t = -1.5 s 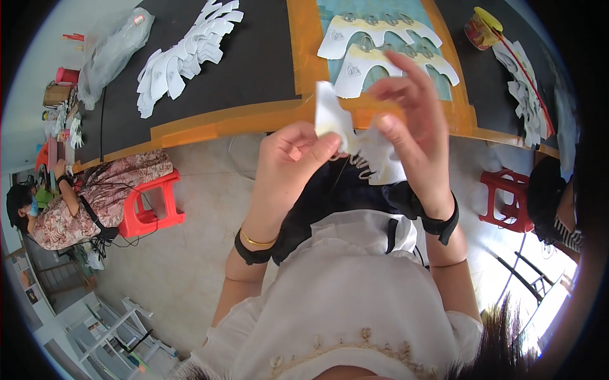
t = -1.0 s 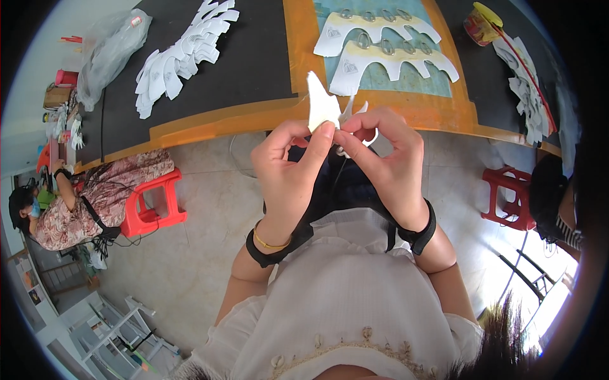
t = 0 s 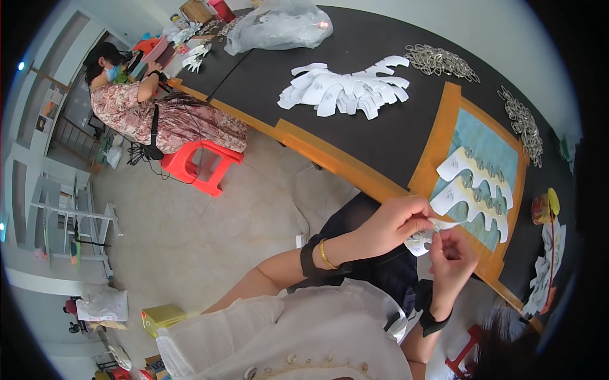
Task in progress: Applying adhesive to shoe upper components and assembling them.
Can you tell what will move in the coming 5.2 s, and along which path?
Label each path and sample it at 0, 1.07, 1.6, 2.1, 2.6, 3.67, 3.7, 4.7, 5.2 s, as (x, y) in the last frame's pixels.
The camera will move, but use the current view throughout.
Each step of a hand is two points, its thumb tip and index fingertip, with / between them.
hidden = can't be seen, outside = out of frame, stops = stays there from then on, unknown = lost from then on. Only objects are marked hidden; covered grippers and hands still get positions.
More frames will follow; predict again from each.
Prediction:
white shoe upper piece with metal rings: (428, 231) (439, 215) (446, 229) (478, 190) (480, 181) (453, 222) (455, 226) (444, 231) (446, 217)
left hand: (428, 225)/(428, 220) (429, 217)/(423, 215) (437, 230)/(435, 227) (469, 196)/(466, 189) (474, 177)/(469, 173) (441, 227)/(441, 220) (441, 230)/(441, 222) (439, 214)/(445, 226) (442, 212)/(436, 222)
right hand: (435, 235)/(439, 237) (435, 235)/(433, 239) (439, 246)/(435, 250) (474, 210)/(474, 217) (474, 191)/(476, 199) (464, 226)/(476, 224) (470, 227)/(483, 226) (436, 250)/(436, 244) (432, 237)/(443, 236)

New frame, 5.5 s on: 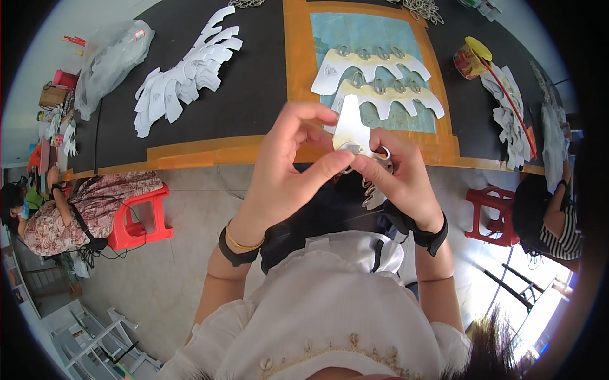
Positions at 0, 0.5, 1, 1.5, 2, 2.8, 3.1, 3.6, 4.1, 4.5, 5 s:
white shoe upper piece with metal rings: (354, 137) (342, 151) (344, 145) (348, 146) (348, 148) (338, 138) (343, 137) (349, 143) (348, 156) (345, 156) (350, 166)
left hand: (335, 141)/(327, 115) (343, 163)/(339, 146) (343, 154)/(334, 152) (344, 157)/(338, 155) (337, 160)/(338, 148) (328, 152)/(330, 150) (328, 145)/(333, 157) (344, 167)/(342, 154) (343, 172)/(342, 160) (351, 183)/(337, 179) (350, 175)/(340, 172)
right hand: (356, 157)/(368, 161) (338, 190)/(356, 138) (339, 185)/(375, 162) (343, 173)/(370, 160) (346, 164)/(357, 155) (344, 154)/(352, 148) (351, 154)/(360, 147) (353, 159)/(360, 153) (359, 157)/(366, 158) (353, 166)/(359, 161) (385, 138)/(392, 114)

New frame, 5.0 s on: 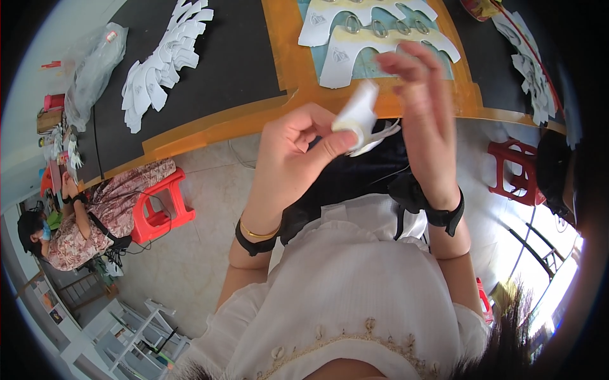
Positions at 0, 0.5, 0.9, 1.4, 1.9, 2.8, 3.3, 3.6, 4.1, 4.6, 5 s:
white shoe upper piece with metal rings: (356, 125) (337, 106) (334, 102) (336, 106) (335, 100) (333, 96) (338, 106) (347, 112) (350, 112) (367, 138) (366, 125)
left hand: (358, 137)/(346, 133) (337, 117)/(329, 113) (329, 115)/(321, 114) (332, 115)/(321, 118) (328, 105)/(319, 106) (326, 98)/(316, 104) (332, 116)/(318, 118) (337, 122)/(324, 120) (339, 119)/(325, 113) (355, 121)/(382, 118) (348, 116)/(371, 110)
right hand: (394, 88)/(398, 58) (344, 129)/(350, 135) (343, 128)/(342, 126) (342, 126)/(343, 128) (355, 115)/(356, 122) (345, 112)/(342, 123) (348, 109)/(374, 71) (350, 137)/(347, 122) (360, 131)/(367, 120) (360, 158)/(376, 151) (365, 149)/(377, 141)

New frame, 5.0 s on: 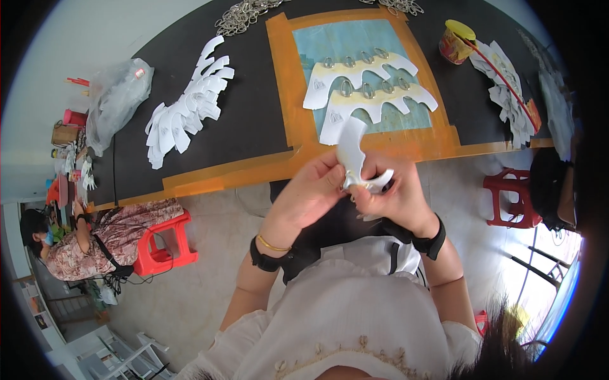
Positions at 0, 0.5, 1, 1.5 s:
white shoe upper piece with metal rings: (355, 173) (347, 157) (348, 153) (342, 165)
left hand: (340, 166)/(360, 160) (337, 158)/(338, 156) (343, 170)/(341, 159) (353, 186)/(346, 166)
right hand: (354, 193)/(364, 185) (367, 159)/(382, 141) (347, 174)/(364, 157) (349, 184)/(361, 172)

